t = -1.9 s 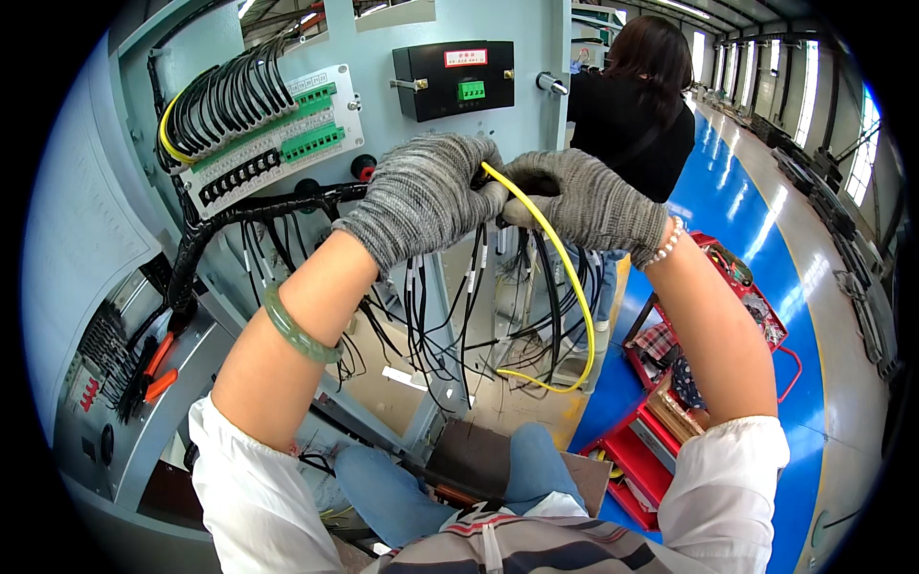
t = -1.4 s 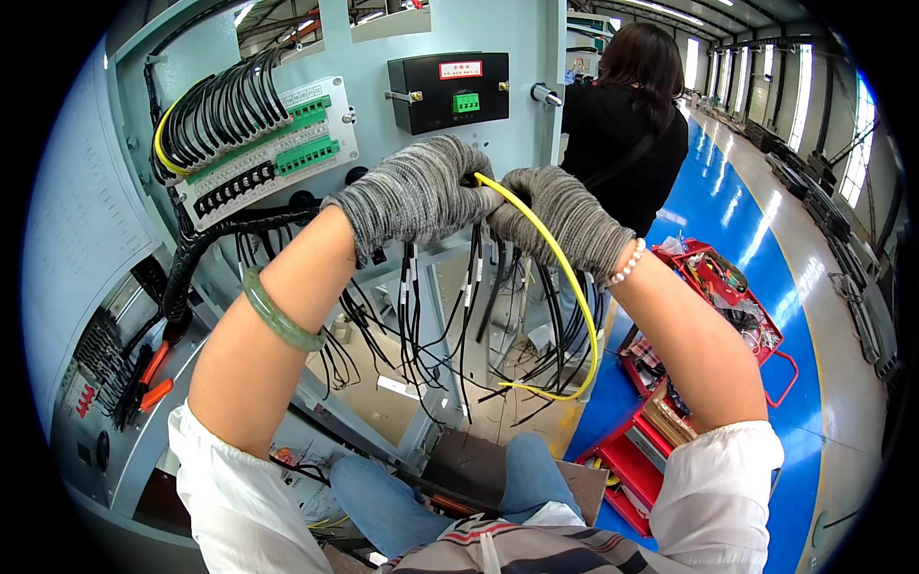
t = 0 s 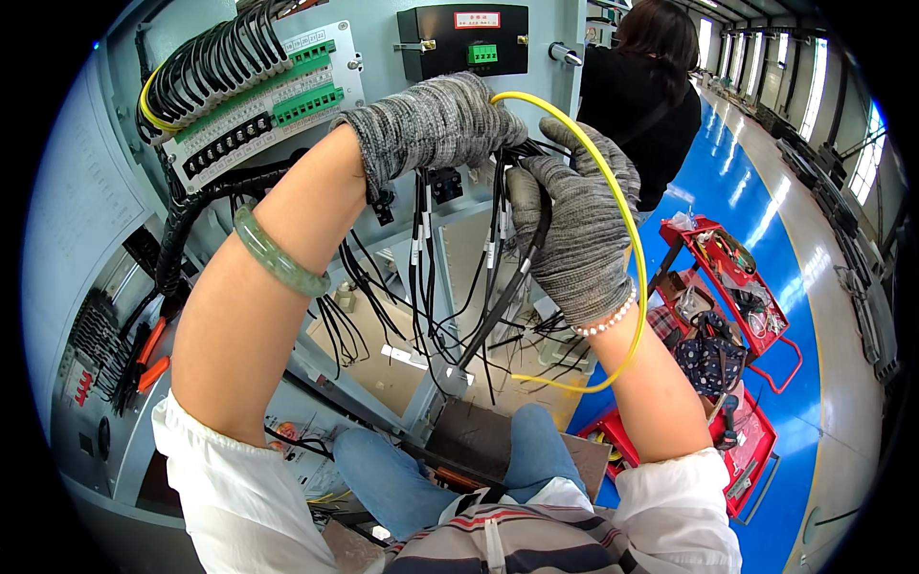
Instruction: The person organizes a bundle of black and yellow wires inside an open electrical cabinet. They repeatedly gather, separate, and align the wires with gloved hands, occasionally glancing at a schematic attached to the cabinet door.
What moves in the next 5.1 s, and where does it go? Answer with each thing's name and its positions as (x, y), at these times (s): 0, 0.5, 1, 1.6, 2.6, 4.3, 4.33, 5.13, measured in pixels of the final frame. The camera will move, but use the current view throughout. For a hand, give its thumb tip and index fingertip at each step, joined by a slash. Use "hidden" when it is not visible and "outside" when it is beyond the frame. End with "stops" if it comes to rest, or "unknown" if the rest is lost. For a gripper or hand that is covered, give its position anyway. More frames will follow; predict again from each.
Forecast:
yellow wire: (635, 237) (641, 224) (614, 252) (594, 249) (594, 237) (599, 225) (599, 226) (509, 244)
black spiral cable wrap: (520, 265) (543, 254) (549, 195) (575, 187) (568, 206) (575, 235) (575, 236) (521, 225)
left hand: (519, 145)/(490, 138) (520, 143)/(498, 139) (520, 173)/(474, 147) (516, 165)/(493, 137) (513, 142)/(499, 111) (501, 140)/(483, 127) (501, 140)/(483, 128) (499, 128)/(493, 119)
right hand: (524, 175)/(533, 160) (530, 157)/(539, 132) (521, 134)/(524, 120) (527, 120)/(526, 110) (526, 121)/(524, 106) (530, 131)/(529, 153) (532, 131)/(529, 155) (548, 149)/(545, 128)

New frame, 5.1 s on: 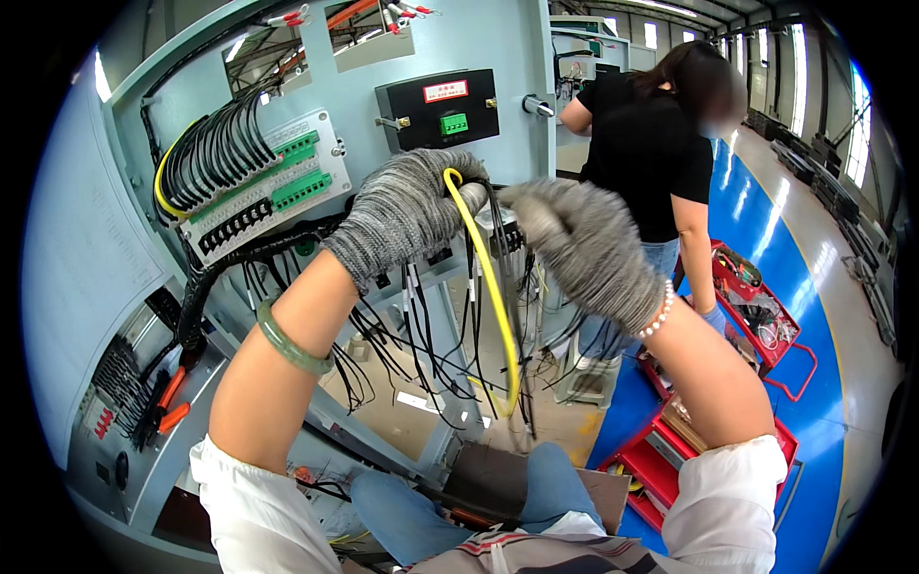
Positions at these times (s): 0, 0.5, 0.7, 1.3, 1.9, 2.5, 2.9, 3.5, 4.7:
bundle of black wires: (491, 198) (499, 194) (497, 190) (498, 195) (494, 188) (506, 184) (508, 181) (501, 186) (503, 190)
yellow wire: (495, 298) (527, 296) (525, 287) (540, 294) (555, 311) (582, 285) (616, 254) (591, 262) (572, 282)
black spiral cable wrap: (505, 280) (527, 280) (528, 277) (544, 269) (596, 158) (570, 254) (558, 232) (558, 231) (532, 123)
left hand: (477, 191)/(473, 180) (490, 196)/(485, 195) (484, 189)/(478, 192) (486, 192)/(475, 193) (506, 212)/(478, 196) (502, 199)/(489, 180) (507, 176)/(472, 190) (494, 171)/(462, 190) (500, 189)/(479, 191)
right hand: (516, 212)/(516, 189) (517, 206)/(508, 186) (510, 202)/(503, 171) (519, 200)/(521, 180) (497, 179)/(498, 173) (499, 174)/(513, 182) (524, 188)/(517, 166) (515, 197)/(522, 171) (501, 173)/(507, 187)

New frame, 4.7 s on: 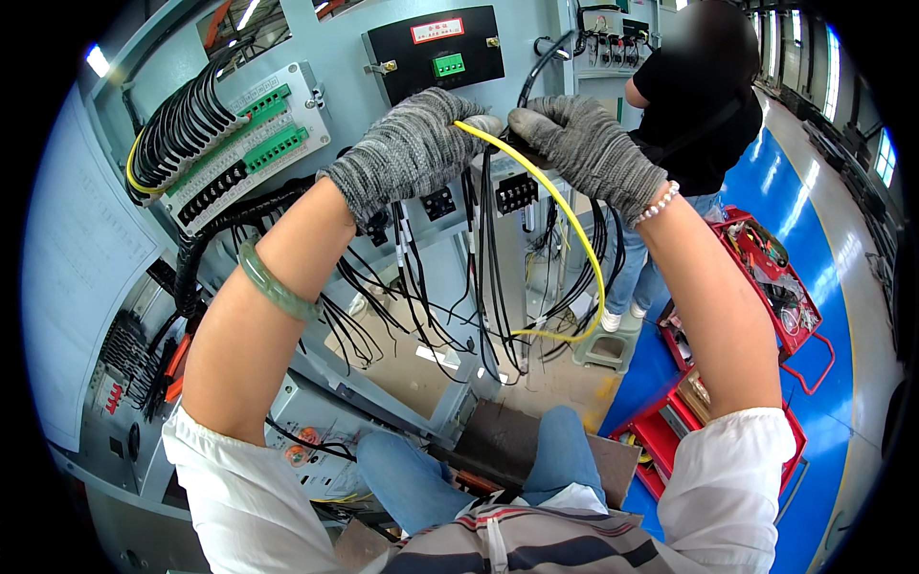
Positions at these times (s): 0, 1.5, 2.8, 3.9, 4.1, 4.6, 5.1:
bundle of black wires: (508, 139) (517, 135) (519, 128) (514, 120) (505, 118) (468, 99) (478, 99)
yellow wire: (586, 244) (604, 208) (595, 212) (602, 212) (592, 202) (573, 177) (573, 177)
black spiral cable wrap: (540, 66) (567, 182) (561, 186) (577, 77) (549, 132) (516, 126) (526, 134)
left hand: (504, 137)/(483, 141) (502, 134)/(493, 128) (503, 132)/(492, 132) (506, 128)/(488, 114) (496, 119)/(482, 105) (428, 212)/(427, 169) (426, 163)/(447, 121)
right hand: (505, 120)/(515, 137) (523, 149)/(548, 126) (540, 144)/(539, 118) (541, 134)/(521, 102) (513, 123)/(510, 100) (506, 102)/(500, 89) (498, 98)/(501, 94)

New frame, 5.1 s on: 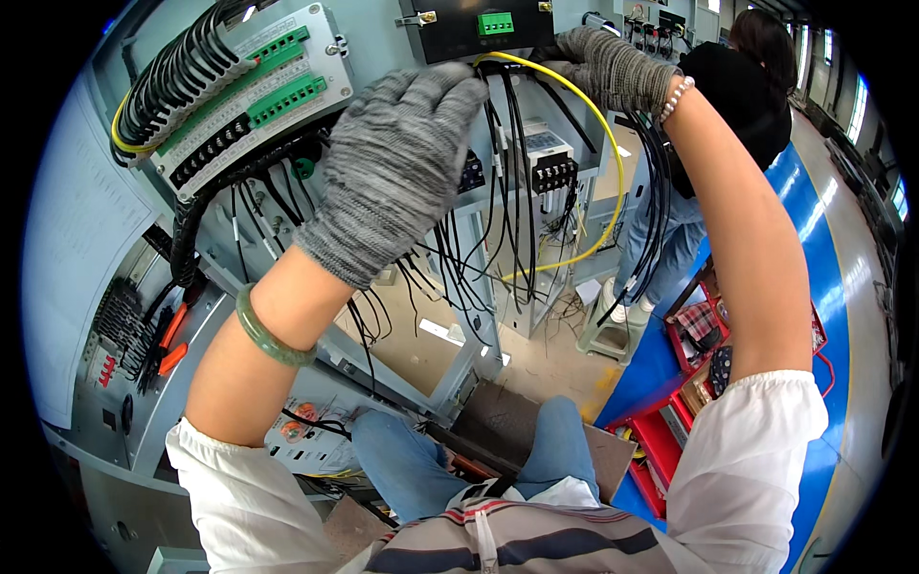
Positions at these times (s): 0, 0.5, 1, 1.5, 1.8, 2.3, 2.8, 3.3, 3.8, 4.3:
bundle of black wires: (517, 69) (550, 65) (551, 70) (540, 82) (540, 83) (561, 84) (552, 81) (554, 81) (562, 81) (584, 91)
yellow wire: (619, 165) (507, 215) (492, 280) stops
black spiral cable wrap: (566, 112) (559, 127) (576, 127) (558, 141) (585, 145) (585, 42) hidden hidden hidden hidden
left hand: (461, 130)/(488, 85) (558, 74)/(535, 63) (525, 81)/(510, 74) (519, 83)/(500, 67) (519, 86)/(502, 68) (521, 83)/(529, 63) (534, 86)/(525, 68) (532, 84)/(520, 76) (535, 81)/(527, 74) (544, 83)/(532, 72)
right hand: (539, 71)/(542, 67) (544, 86)/(544, 78) (549, 87)/(538, 75) (554, 94)/(538, 72) (559, 92)/(543, 72) (530, 64)/(540, 80) (566, 90)/(566, 74) (577, 94)/(581, 90) (589, 95)/(601, 89) (617, 118)/(629, 111)

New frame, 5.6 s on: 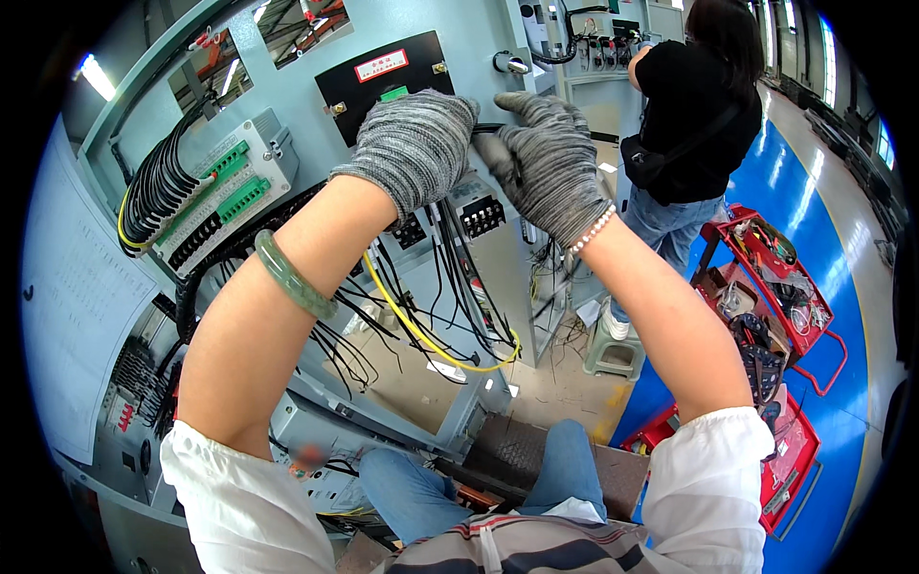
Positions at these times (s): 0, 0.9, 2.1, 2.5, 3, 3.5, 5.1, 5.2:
bundle of black wires: (485, 129) (488, 119) (489, 121) (479, 127) (489, 123) (484, 121) (427, 115) (434, 111)
left hand: (457, 138)/(455, 125) (466, 133)/(458, 119) (464, 128)/(463, 109) (464, 127)/(460, 115) (480, 132)/(460, 120) (475, 130)/(458, 120) (368, 255)/(318, 200) (369, 255)/(317, 201)
right hand: (475, 148)/(493, 133) (496, 126)/(495, 113) (486, 133)/(491, 149) (493, 144)/(496, 130) (489, 107)/(492, 100) (492, 124)/(484, 107) (499, 99)/(496, 83) (499, 99)/(496, 82)

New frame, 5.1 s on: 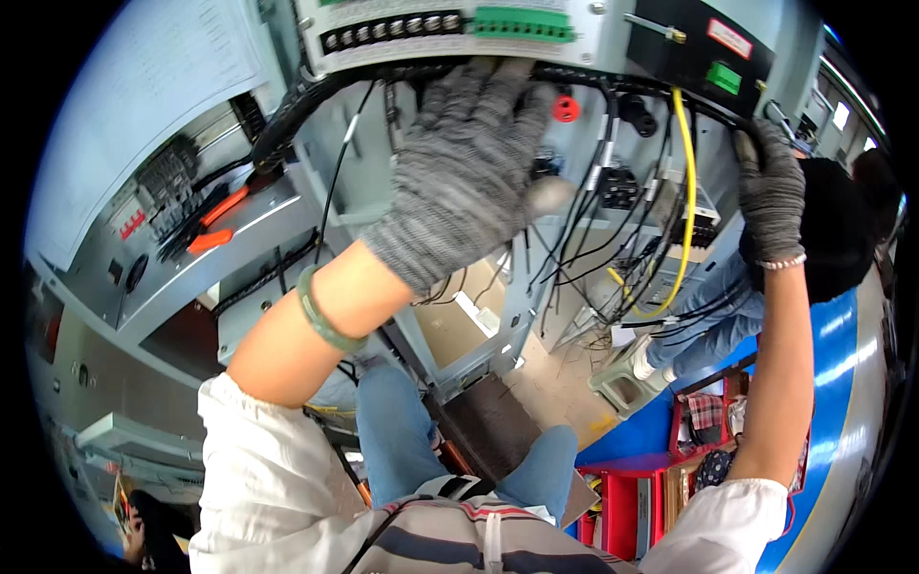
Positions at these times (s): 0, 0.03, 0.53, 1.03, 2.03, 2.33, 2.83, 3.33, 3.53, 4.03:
bundle of black wires: (696, 103) (705, 105) (740, 126) (742, 128) (735, 138) (736, 130) (742, 149) (749, 156) (750, 163) (748, 168)
black spiral cable wrap: hidden hidden (779, 191) (725, 168) (744, 169) (743, 163) (742, 154) (735, 161) stops
left hand: (562, 190)/(543, 95) (562, 190)/(543, 96) (756, 181)/(783, 161) (715, 115)/(733, 108) (723, 128)/(726, 97) (723, 139)/(734, 100) (711, 140)/(712, 122) (721, 131)/(716, 121) (729, 140)/(722, 121) (725, 140)/(719, 123)
right hand: (742, 135)/(745, 118) (743, 135)/(746, 118) (740, 140)/(736, 122) (734, 131)/(719, 118) (752, 160)/(749, 139) (750, 129)/(751, 118) (754, 162)/(749, 150) (820, 216)/(821, 193) (794, 290)/(796, 280) (767, 228)/(767, 212)

